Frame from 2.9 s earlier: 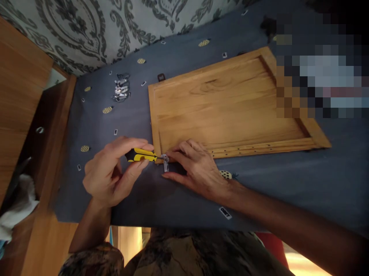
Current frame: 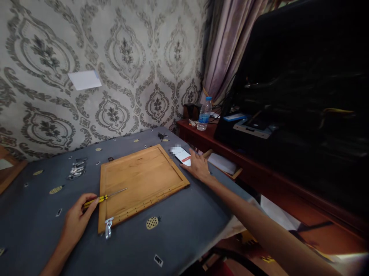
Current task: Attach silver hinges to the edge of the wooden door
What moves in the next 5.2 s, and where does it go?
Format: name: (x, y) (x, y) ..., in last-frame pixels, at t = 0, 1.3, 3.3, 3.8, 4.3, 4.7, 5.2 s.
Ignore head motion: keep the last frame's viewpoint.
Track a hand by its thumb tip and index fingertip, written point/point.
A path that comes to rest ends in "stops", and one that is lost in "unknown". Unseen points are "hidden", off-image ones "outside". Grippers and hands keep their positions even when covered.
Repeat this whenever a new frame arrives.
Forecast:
yellow and black screwdriver: (105, 198) (105, 197) (105, 197) (101, 198) (114, 195) (132, 177) (133, 177)
left hand: (98, 199)/(97, 198) (100, 200)/(99, 199) (100, 199)/(100, 200) (98, 198)/(100, 199) (100, 196)/(102, 197) (71, 176)/(68, 175) (68, 176)/(65, 175)

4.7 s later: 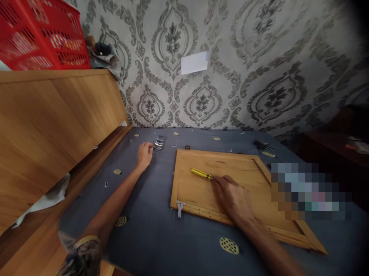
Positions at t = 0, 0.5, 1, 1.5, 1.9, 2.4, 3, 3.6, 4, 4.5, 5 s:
yellow and black screwdriver: (209, 177) (210, 178) (210, 178) (210, 177) (209, 178) (209, 178) (210, 177) (215, 176) stops
silver hinge: hidden hidden hidden hidden (153, 150) (153, 151) (154, 157) (165, 158) (190, 182) (192, 184) (196, 185)
left hand: (155, 147)/(154, 146) (152, 146)/(150, 145) (152, 147)/(151, 145) (151, 145)/(149, 143) (150, 147)/(148, 144) (152, 152)/(150, 150) (150, 156)/(151, 160) (162, 158)/(160, 160) (186, 181)/(182, 179) (177, 174)/(177, 177) (177, 173)/(178, 177)
right hand: (215, 181)/(210, 179) (216, 181)/(212, 179) (215, 181)/(212, 179) (216, 181)/(212, 180) (215, 182)/(212, 180) (215, 182)/(212, 180) (215, 182)/(212, 179) (221, 179)/(217, 176) (202, 189)/(194, 179) (200, 191)/(195, 194) (198, 190)/(196, 195)

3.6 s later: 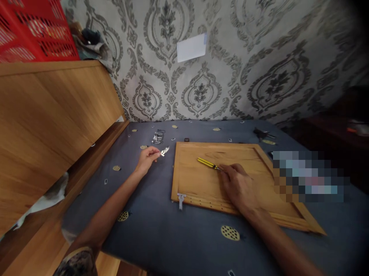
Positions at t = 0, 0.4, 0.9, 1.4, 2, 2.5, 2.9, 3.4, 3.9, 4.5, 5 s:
silver hinge: (164, 152) (190, 175) (193, 176) (196, 177) (202, 212) (192, 203) stops
left hand: (160, 152)/(159, 154) (186, 173)/(182, 172) (177, 167)/(177, 170) (177, 166)/(178, 170) (199, 225)/(200, 197) (196, 220)/(192, 200) (195, 215)/(193, 199) (195, 217)/(193, 200) (194, 218)/(194, 199) (194, 222)/(188, 197) (193, 217)/(190, 199)
right hand: (221, 169)/(217, 166) (203, 180)/(194, 171) (200, 183)/(196, 186) (199, 182)/(196, 187) (203, 221)/(199, 223) (194, 211)/(190, 222) (194, 212)/(188, 220) (203, 201)/(196, 199) (197, 204)/(192, 202) stops

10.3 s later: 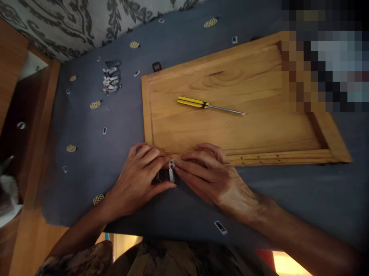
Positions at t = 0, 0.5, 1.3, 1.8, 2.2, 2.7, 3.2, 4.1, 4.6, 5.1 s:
left hand: (179, 179)/(172, 164) (178, 178)/(173, 165) (179, 179)/(172, 165) (179, 177)/(171, 165) (180, 181)/(170, 165) (168, 173)/(164, 154) (150, 146)/(155, 147) (176, 183)/(170, 162) (176, 182)/(172, 164) (176, 185)/(171, 165)
right hand: (179, 174)/(174, 172) (179, 176)/(174, 172) (179, 176)/(174, 174) (179, 178)/(174, 176) (177, 179)/(174, 177) (179, 177)/(175, 178) (179, 178)/(174, 178) stops

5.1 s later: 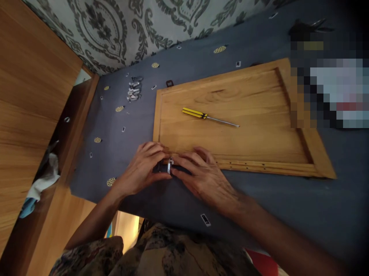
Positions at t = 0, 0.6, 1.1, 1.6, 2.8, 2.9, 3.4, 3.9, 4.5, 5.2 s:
small silver screw: (128, 112) (128, 112) (128, 112) (128, 112) hidden hidden (128, 117) (134, 122) (143, 130) hidden
left hand: (173, 177)/(171, 161) (169, 174)/(168, 156) (141, 121)/(142, 121) (144, 124)/(145, 124) (138, 122)/(141, 119) (131, 120)/(135, 114) (124, 120)/(130, 117) (129, 121)/(133, 121) (140, 129)/(142, 131) (168, 155)/(164, 158)

